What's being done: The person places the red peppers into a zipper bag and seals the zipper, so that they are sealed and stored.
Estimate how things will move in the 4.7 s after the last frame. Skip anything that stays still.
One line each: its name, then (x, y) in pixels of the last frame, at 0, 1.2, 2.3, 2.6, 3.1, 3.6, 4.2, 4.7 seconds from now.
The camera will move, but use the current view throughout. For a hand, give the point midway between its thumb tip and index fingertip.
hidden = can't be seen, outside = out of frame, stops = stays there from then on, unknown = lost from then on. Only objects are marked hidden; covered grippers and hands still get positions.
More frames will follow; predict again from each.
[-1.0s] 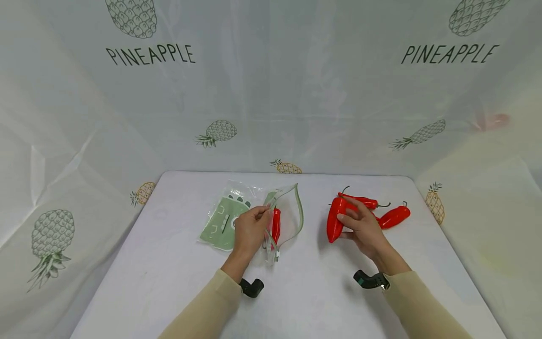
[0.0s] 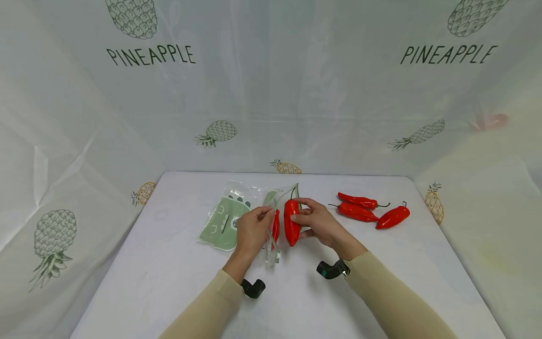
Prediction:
red pepper: (291, 221) (281, 223) stops
right hand: (294, 209) (283, 213) (291, 211) (294, 210) (303, 204) (335, 200) (365, 203) (362, 208)

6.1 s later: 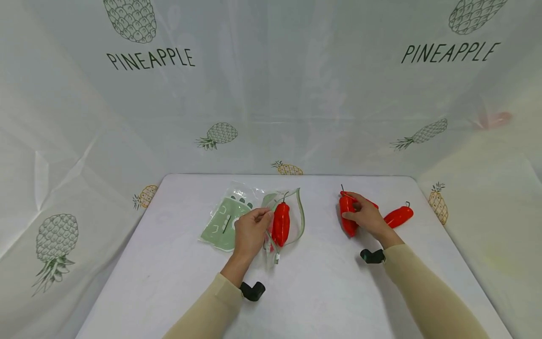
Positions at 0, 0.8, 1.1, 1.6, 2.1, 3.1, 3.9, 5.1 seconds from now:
red pepper: (281, 224) (281, 224) (281, 224) (281, 224) (281, 224) (274, 215) hidden hidden
red pepper: (347, 215) (333, 214) (325, 217) (309, 227) (297, 231) (283, 224) (279, 234) (274, 236)
right hand: (348, 205) (336, 203) (328, 205) (309, 216) (297, 220) (282, 214) (278, 223) (300, 216)

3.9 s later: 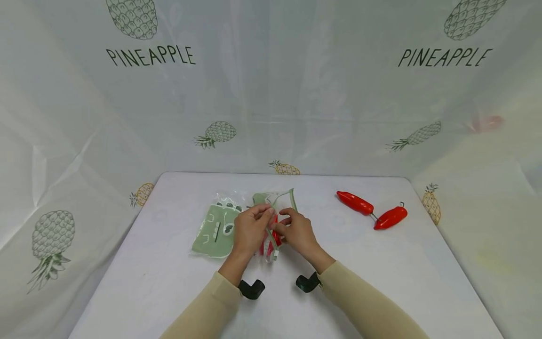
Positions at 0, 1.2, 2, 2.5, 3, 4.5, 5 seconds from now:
right hand: (276, 222) (298, 215) (334, 203) (348, 201) (364, 200) (411, 211) (412, 212)

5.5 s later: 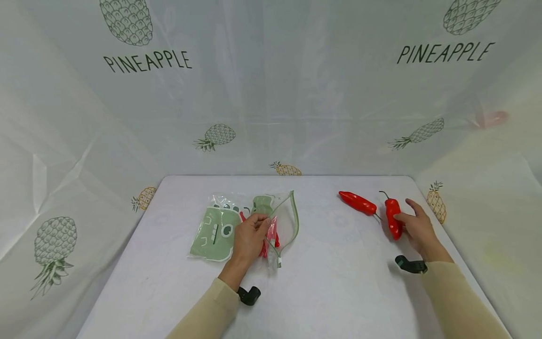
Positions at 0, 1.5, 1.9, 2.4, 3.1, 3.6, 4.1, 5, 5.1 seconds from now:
clear zipper bag with green cartoon print: (245, 229) (244, 229) (243, 229) (243, 228) (242, 229) (241, 230) (240, 230) (238, 239) (239, 238)
red pepper: (393, 218) (348, 211) (324, 220) (304, 232) (285, 227) (282, 224) (278, 228) (276, 228) (273, 232)
right hand: (409, 207) (358, 199) (331, 208) (306, 219) (286, 214) (286, 210) (278, 220) (275, 227) (275, 229)

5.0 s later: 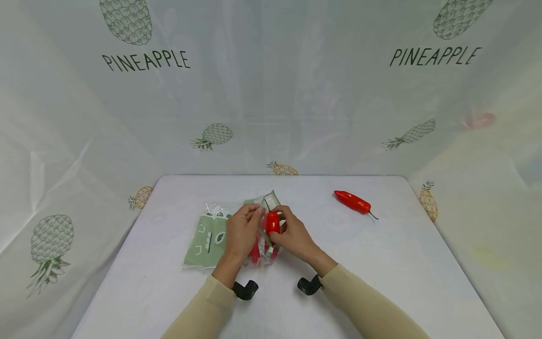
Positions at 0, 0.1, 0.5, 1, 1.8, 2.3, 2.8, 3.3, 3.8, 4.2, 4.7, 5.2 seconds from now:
red pepper: (353, 202) (353, 202) (353, 202) (353, 202) (353, 202) (353, 202) (347, 198) (347, 198) (347, 198) (351, 197) (344, 196) (316, 203)
right hand: (272, 225) (271, 227) (279, 221) (291, 211) (336, 189) (355, 190) (356, 196) (357, 197) (358, 199) (359, 197) (353, 195) (323, 202)

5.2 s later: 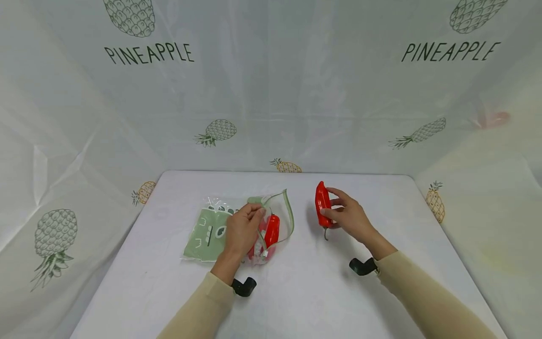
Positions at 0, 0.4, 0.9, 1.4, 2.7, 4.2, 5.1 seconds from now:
clear zipper bag with green cartoon print: (239, 230) (238, 230) (237, 231) (237, 231) (236, 229) (246, 227) (260, 206)
red pepper: (323, 204) (300, 220) (285, 223) (278, 223) (266, 235) hidden hidden
left hand: (265, 210) (266, 212) (270, 215) (274, 217) (267, 213) (283, 232) (281, 223)
right hand: (327, 201) (300, 218) (284, 220) (275, 213) (288, 212) (300, 199) (320, 206)

